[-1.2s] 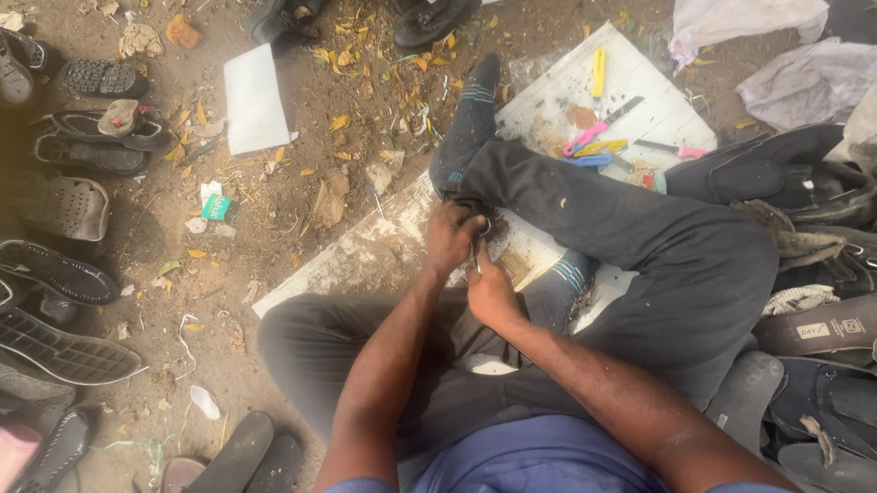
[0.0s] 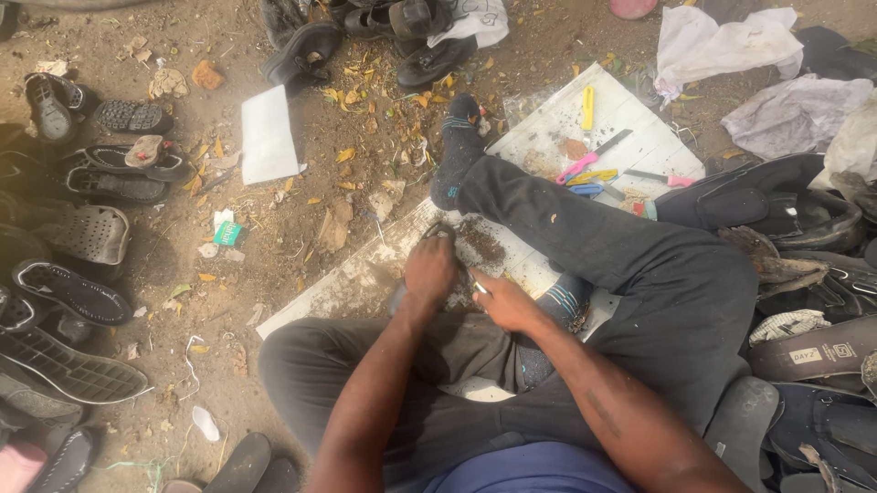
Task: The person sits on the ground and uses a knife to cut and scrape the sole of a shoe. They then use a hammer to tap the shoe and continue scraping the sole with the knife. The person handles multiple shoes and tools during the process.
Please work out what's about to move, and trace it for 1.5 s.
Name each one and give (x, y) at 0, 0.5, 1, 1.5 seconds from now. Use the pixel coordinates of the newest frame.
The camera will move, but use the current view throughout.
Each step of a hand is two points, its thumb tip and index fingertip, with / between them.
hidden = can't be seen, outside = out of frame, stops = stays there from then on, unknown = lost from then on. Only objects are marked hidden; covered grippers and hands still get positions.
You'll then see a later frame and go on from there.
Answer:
black shoe: (436, 255) (419, 243) stops
white-handled knife: (478, 285) (469, 275) (449, 244) (444, 257)
left hand: (451, 253)/(447, 248) (429, 237)/(423, 235) (427, 234)/(429, 233) (422, 233)/(423, 229)
right hand: (473, 295)/(470, 264) (468, 286)/(461, 256) (453, 252)/(447, 229) (444, 265)/(440, 239)

